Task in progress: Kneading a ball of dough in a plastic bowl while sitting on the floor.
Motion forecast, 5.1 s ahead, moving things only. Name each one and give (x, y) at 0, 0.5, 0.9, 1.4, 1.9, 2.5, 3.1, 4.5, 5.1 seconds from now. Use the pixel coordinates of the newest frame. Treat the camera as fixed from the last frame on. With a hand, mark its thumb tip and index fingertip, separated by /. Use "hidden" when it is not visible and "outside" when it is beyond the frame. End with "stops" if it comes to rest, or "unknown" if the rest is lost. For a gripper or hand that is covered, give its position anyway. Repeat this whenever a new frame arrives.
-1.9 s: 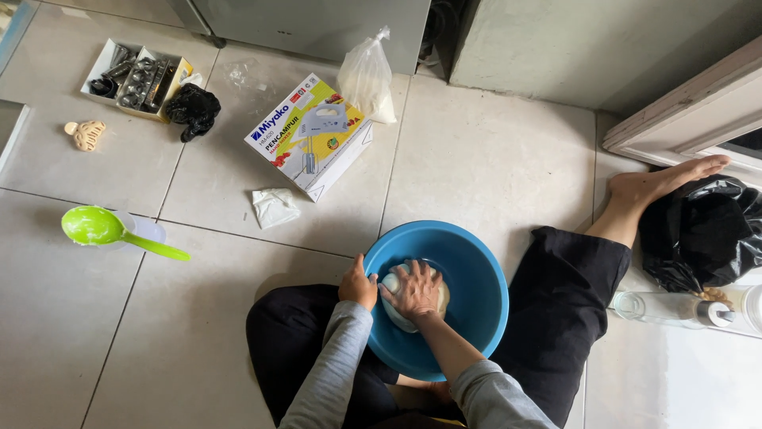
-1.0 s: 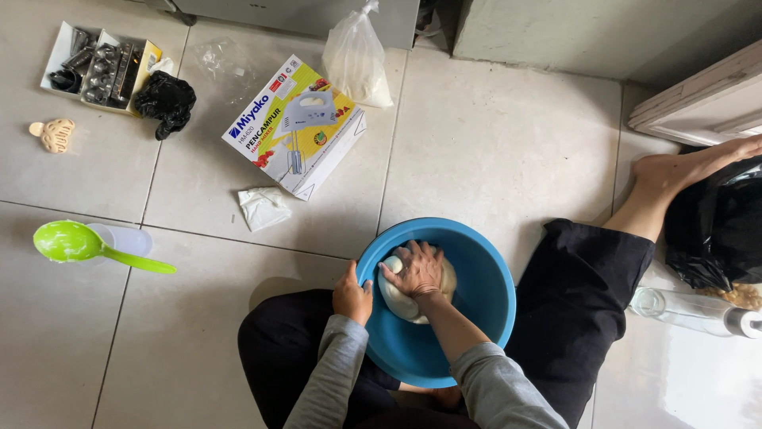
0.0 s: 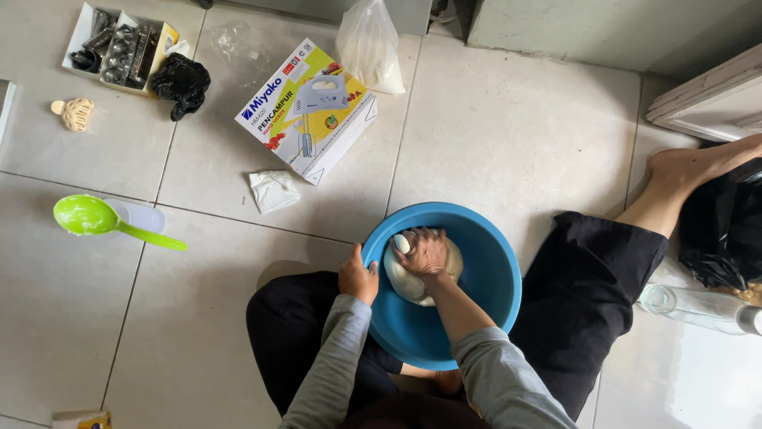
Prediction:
ball of white dough: (421, 267) (426, 272) (429, 292) (430, 308) (428, 310) (432, 299) (424, 281) (427, 291) (420, 317)
left hand: (375, 263)/(357, 246) (375, 261)/(360, 243) (377, 259)/(363, 241) (377, 262)/(363, 244) (376, 263)/(364, 246) (378, 266)/(364, 249) (377, 267)/(368, 254) (371, 277)/(360, 263) (371, 281)/(359, 270)
right hand: (390, 249)/(404, 241) (404, 252)/(415, 254) (405, 277)/(420, 268) (440, 330)/(433, 315) (448, 339)/(450, 336) (420, 313)/(431, 317) (407, 279)/(413, 291) (432, 242)/(443, 253) (420, 328)/(429, 331)

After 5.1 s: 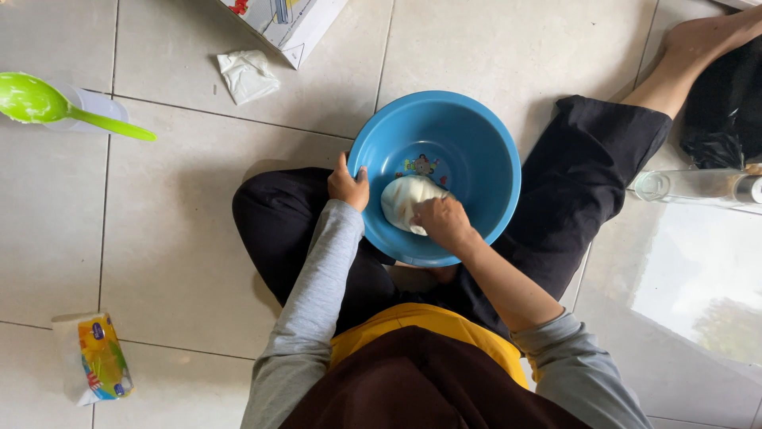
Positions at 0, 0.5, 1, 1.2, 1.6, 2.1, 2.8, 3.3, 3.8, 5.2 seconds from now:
ball of white dough: (414, 204) (419, 198) (415, 187) (417, 179) (418, 189) (413, 186) (441, 207) (446, 175) (432, 154) (429, 172)
blue plastic bowl: (433, 179) (440, 178) (438, 177) (437, 174) (437, 174) (436, 173) (441, 177) (436, 164) (431, 161) (433, 170)
left hand: (363, 167)/(350, 156) (384, 133)/(370, 121) (381, 138)/(366, 129) (375, 142)/(358, 135) (373, 137)/(357, 123) (372, 138)/(355, 122) (376, 147)/(358, 130) (367, 156)/(350, 141) (359, 163)/(339, 152) (364, 146)/(348, 131)
right hand: (415, 215)/(424, 217) (408, 215)/(411, 221) (397, 192)/(402, 191) (395, 180)/(399, 183) (410, 219)/(407, 211) (399, 146)/(408, 144) (415, 240)/(436, 234) (452, 178)/(466, 142) (433, 131)/(438, 130) (419, 224)/(407, 197)

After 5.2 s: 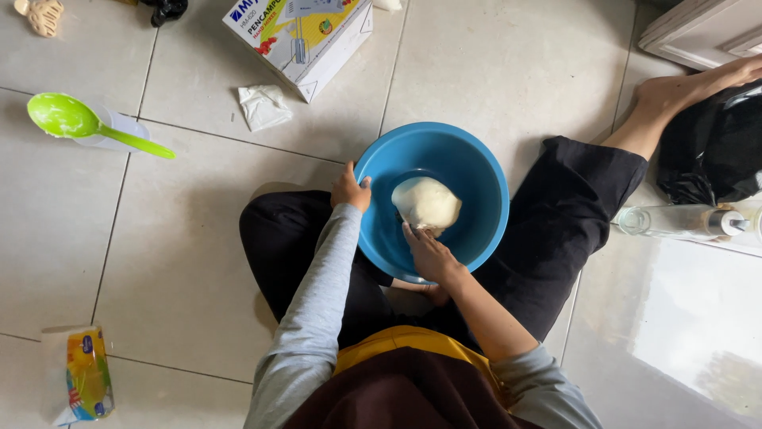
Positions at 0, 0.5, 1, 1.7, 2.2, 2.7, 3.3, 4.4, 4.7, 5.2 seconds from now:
ball of white dough: (426, 204) (425, 206) (405, 227) (434, 203) (425, 196) (429, 197) (415, 224) (418, 234) (417, 214) (420, 239)
right hand: (416, 252)/(406, 226) (459, 170)/(449, 175) (396, 241)/(403, 224) (440, 202)/(455, 188) (445, 210)/(458, 200) (418, 159)/(425, 171) (402, 205)/(413, 204) (388, 217)/(407, 219) (399, 175)/(407, 170) (394, 249)/(405, 219)

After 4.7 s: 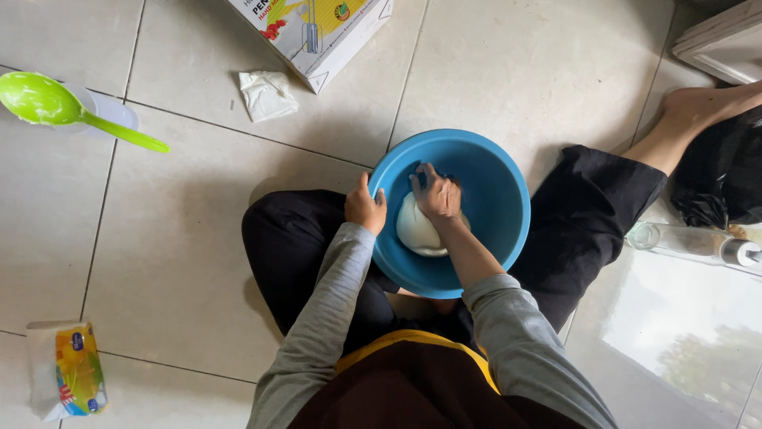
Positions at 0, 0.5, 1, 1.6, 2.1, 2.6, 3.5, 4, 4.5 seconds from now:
ball of white dough: (427, 223) (431, 254) (470, 229) (432, 228) (424, 217) (431, 212) (447, 238) (452, 225) (437, 234)
left hand: (380, 190)/(365, 176) (380, 188)/(366, 170) (372, 188)/(358, 162) (380, 183)/(364, 162) (384, 181)/(370, 163) (384, 180)/(368, 163) (381, 180)/(366, 162) stops
right hand: (411, 180)/(420, 175) (404, 264)/(417, 231) (491, 231)/(505, 218) (445, 244)/(448, 241) (443, 211)/(438, 206) (452, 217)/(443, 196) (424, 230)/(443, 228) (434, 216)/(449, 189) (397, 244)/(410, 234)

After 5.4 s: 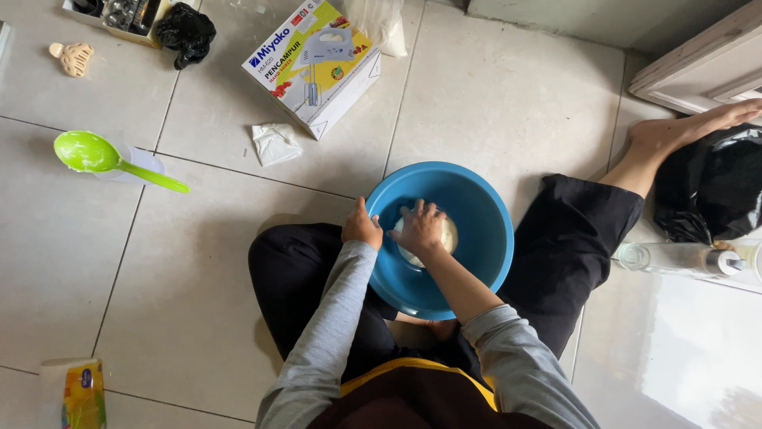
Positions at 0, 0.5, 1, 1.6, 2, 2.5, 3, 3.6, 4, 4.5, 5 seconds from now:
ball of white dough: (426, 237) (448, 274) (427, 233) (424, 242) (423, 241) (424, 235) (422, 265) (417, 274) (418, 252) (418, 272) (418, 269)
left hand: (374, 217)/(361, 201) (376, 217)/(364, 199) (375, 217)/(362, 201) (373, 225)/(362, 209) (373, 220)/(358, 206) (373, 216)/(356, 200) (373, 220)/(356, 205) (374, 222)/(357, 207) (372, 218)/(357, 203) (376, 217)/(361, 201) (388, 205)/(376, 189)
right hand: (394, 235)/(406, 217) (441, 270)/(451, 258) (428, 242)/(428, 227) (424, 250)/(426, 242) (434, 264)/(421, 248) (425, 186)/(434, 191) (419, 252)/(418, 249) (392, 281)/(407, 247) (389, 229)/(417, 227) (399, 288)/(410, 259) (398, 268)/(407, 245)

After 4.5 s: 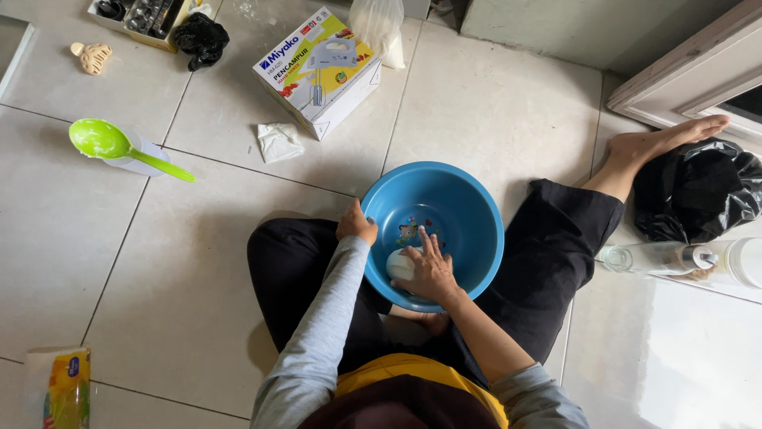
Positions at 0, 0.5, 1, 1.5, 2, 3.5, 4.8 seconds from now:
ball of white dough: (410, 267) (409, 265) (427, 230) (416, 241) (416, 253) (421, 265) (415, 252)
left hand: (370, 215)/(356, 201) (382, 204)/(370, 189) (378, 203)/(369, 187) (378, 205)/(368, 190) (379, 206)/(370, 191) (381, 207)/(370, 192) (377, 211)/(366, 197)
right hand: (391, 281)/(402, 255) (390, 264)/(399, 242) (431, 229)/(445, 217) (403, 239)/(405, 217) (391, 273)/(395, 254) (415, 282)/(422, 222) (413, 268)/(413, 272)

